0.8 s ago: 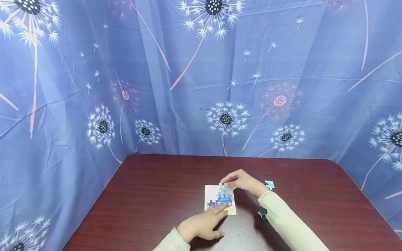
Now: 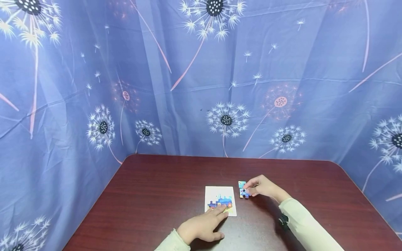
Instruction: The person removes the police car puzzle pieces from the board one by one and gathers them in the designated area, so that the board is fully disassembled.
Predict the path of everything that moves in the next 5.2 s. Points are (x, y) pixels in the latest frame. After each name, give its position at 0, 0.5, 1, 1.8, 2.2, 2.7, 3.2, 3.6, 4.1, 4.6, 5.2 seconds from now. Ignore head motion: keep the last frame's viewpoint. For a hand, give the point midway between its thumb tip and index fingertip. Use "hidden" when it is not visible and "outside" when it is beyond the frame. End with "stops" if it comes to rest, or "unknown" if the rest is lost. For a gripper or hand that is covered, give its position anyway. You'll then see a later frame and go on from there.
blue cross-shaped center puzzle piece: (220, 200) (220, 200) (220, 200) (220, 200) (220, 199) (220, 199) (220, 198) (225, 196) (240, 191) (256, 196) (259, 198)
right hand: (247, 190) (247, 193) (246, 194) (226, 194) (222, 198) (223, 197) (224, 195) (227, 189) (243, 185) (258, 190) (261, 193)

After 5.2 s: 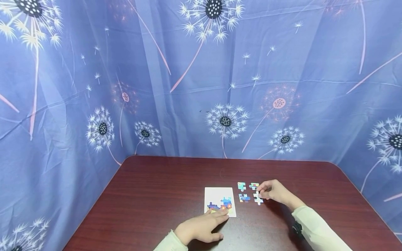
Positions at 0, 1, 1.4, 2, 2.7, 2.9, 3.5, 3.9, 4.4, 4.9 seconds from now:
light blue edge puzzle piece: (227, 201) (227, 201) (227, 201) (227, 201) (226, 201) (226, 200) (226, 199) (226, 199) (236, 190) (255, 188)
right hand: (260, 194) (259, 192) (248, 188) (229, 192) (228, 200) (227, 201) (228, 199) (228, 197) (238, 187) (257, 185)

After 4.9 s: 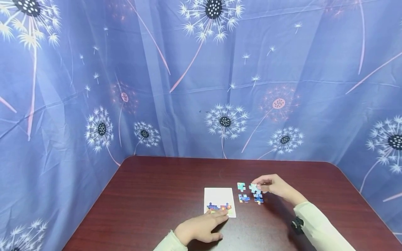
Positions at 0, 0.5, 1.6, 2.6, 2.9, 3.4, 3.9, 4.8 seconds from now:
light blue edge puzzle piece: (255, 188) (270, 195) (272, 199) stops
purple and yellow corner puzzle piece: (211, 208) (211, 208) (211, 208) (211, 208) (211, 208) (211, 208) (212, 207) (225, 195)
right hand: (257, 186) (272, 192) (273, 196) (235, 191) (219, 200) (214, 204) (215, 204) (226, 192)

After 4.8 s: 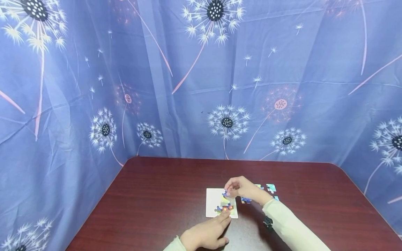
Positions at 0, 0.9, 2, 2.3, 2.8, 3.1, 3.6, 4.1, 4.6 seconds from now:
purple and yellow corner puzzle piece: (227, 195) (248, 210) stops
left hand: (231, 230) (231, 229) (232, 230) (231, 229) (238, 234) stops
right hand: (228, 193) (250, 206) (249, 207) (249, 206) (239, 200) (228, 201) (222, 207) stops

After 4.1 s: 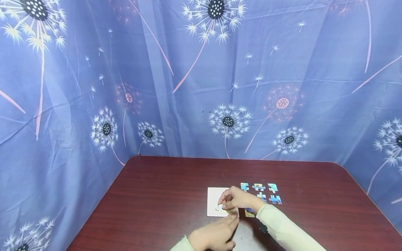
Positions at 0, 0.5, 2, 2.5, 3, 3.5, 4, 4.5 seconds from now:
blue and yellow edge puzzle piece: (222, 208) (222, 209) (265, 206) (265, 211) stops
left hand: (239, 232) (239, 232) (239, 232) (240, 232) (240, 234) (241, 234) (235, 224) (224, 211)
right hand: (223, 207) (224, 207) (267, 201) (267, 209) (266, 208) (265, 207) (258, 202) (245, 201)

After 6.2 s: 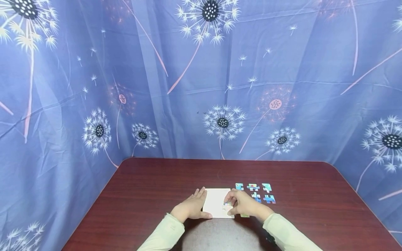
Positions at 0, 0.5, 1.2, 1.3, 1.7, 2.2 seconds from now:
orange and yellow corner puzzle piece: (227, 208) (228, 209) (239, 205) (242, 204) (257, 203) (274, 206)
right hand: (228, 209) (229, 207) (241, 201) (244, 201) (259, 199) (275, 200)

